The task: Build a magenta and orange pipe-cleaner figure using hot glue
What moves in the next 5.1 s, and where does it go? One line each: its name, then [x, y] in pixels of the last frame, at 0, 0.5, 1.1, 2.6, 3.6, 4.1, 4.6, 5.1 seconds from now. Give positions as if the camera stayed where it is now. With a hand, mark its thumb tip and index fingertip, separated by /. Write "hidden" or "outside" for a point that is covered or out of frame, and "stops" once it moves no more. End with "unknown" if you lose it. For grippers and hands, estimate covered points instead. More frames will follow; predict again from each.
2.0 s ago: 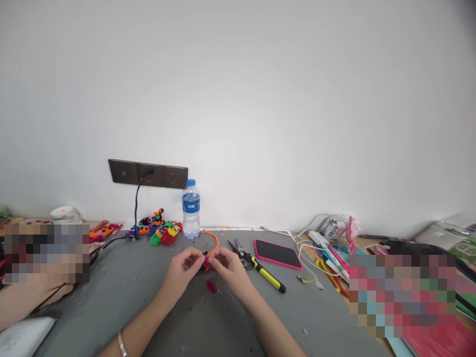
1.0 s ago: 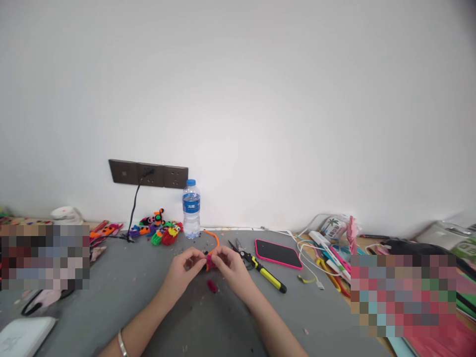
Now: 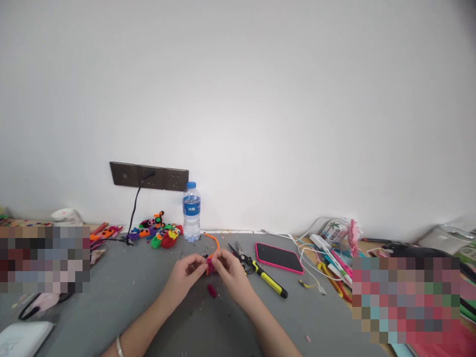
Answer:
right hand: [212, 257]/[212, 265] [211, 257]/[212, 266] [212, 258]/[213, 266] [213, 263]/[211, 268] [212, 261]/[210, 265] [212, 268]/[207, 263] stops

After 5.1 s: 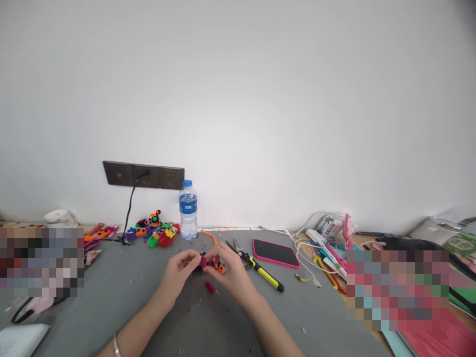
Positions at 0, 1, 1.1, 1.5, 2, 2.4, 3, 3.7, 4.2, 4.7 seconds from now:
short magenta pipe-cleaner piece: [204, 262] [203, 298] [199, 307] [199, 318] stops
left hand: [203, 255]/[200, 266] [205, 292]/[202, 298] [203, 299]/[200, 305] [202, 305]/[203, 310] [199, 272]/[203, 262] [197, 266]/[200, 262] [183, 256]/[180, 260] [193, 259]/[194, 264] [201, 268]/[201, 273] [203, 268]/[204, 274]
right hand: [207, 267]/[205, 263] [236, 243]/[231, 243] [233, 246]/[226, 244] [216, 265]/[206, 257] [218, 259]/[208, 258] [232, 248]/[222, 243] [233, 246]/[226, 239] [215, 258]/[210, 251] [208, 263]/[206, 268] [207, 269]/[208, 268]

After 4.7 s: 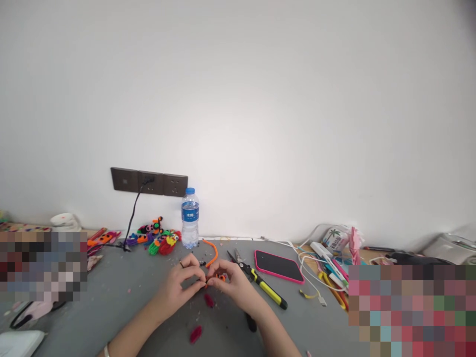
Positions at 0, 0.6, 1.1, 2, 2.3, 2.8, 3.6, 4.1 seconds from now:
yellow and black pliers: [246, 271] [242, 273] [255, 264] [215, 273] [214, 274] [213, 276] [217, 292] [218, 292]
tiny black pipe-cleaner piece: [206, 281] [204, 271] [201, 265] [192, 255] [192, 256] [191, 256] [195, 277] [192, 274]
left hand: [202, 278]/[203, 284] [197, 272]/[199, 276] [193, 267]/[194, 271] [191, 259]/[190, 263] [191, 259]/[190, 262] [191, 258]/[190, 262] [195, 279]/[198, 273] [193, 279]/[196, 271]
right hand: [207, 279]/[208, 278] [240, 291]/[250, 271] [252, 274]/[256, 263] [223, 289]/[217, 273] [222, 292]/[215, 272] [222, 292]/[215, 271] [229, 310]/[217, 295] [230, 311]/[216, 293]

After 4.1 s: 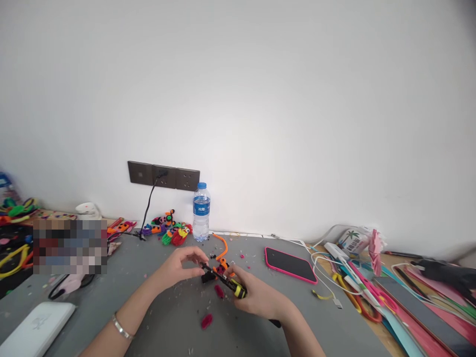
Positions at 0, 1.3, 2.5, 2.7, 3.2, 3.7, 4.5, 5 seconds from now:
yellow and black pliers: [231, 284] [230, 284] [234, 310] [232, 308] [237, 322] [231, 320] [259, 288] [257, 277]
tiny black pipe-cleaner piece: [204, 265] [204, 266] [205, 298] [205, 298] [208, 299] [205, 304] stops
left hand: [205, 270]/[208, 263] [205, 269]/[206, 265] [207, 266]/[205, 276] [208, 266]/[207, 282] [205, 260]/[202, 281] [202, 254]/[196, 272] [202, 254]/[193, 272] [204, 258]/[197, 269]
right hand: [240, 303]/[227, 285] [230, 301]/[229, 286] [252, 329]/[242, 318] [252, 329]/[243, 321] [258, 347]/[243, 315] [248, 342]/[241, 320] [258, 300]/[262, 288] [254, 281]/[259, 271]

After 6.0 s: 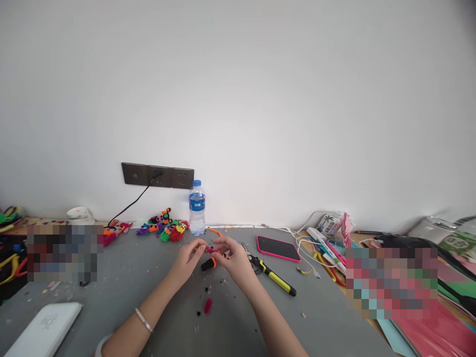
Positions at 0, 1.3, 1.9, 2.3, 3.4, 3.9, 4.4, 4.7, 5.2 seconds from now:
right hand: [214, 252]/[214, 244] [212, 247]/[212, 252] [214, 247]/[213, 251] [215, 245]/[212, 245] [210, 249]/[212, 253] stops

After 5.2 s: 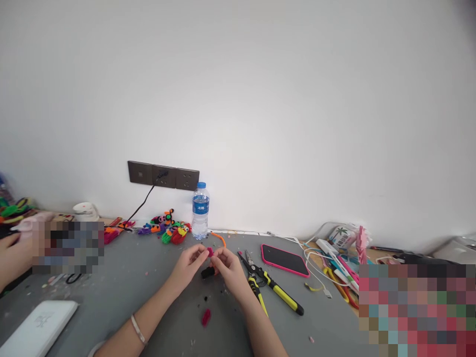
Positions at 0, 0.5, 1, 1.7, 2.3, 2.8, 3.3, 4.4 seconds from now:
pale pink hot glue gun: [33, 224] [33, 224] [33, 224] [33, 224] [33, 224] [33, 224] [93, 263] [206, 244]
left hand: [209, 251]/[208, 259] [210, 253]/[209, 260] [205, 249]/[206, 252] [205, 251]/[205, 257] [203, 249]/[202, 253] [202, 250]/[202, 254] [202, 247]/[202, 253] [201, 244]/[202, 243]
right hand: [212, 255]/[213, 261] [212, 254]/[214, 260] [212, 254]/[213, 260] [214, 253]/[215, 259] [218, 251]/[219, 252] [69, 288]/[38, 288] [91, 280]/[101, 258] [202, 254]/[201, 253]

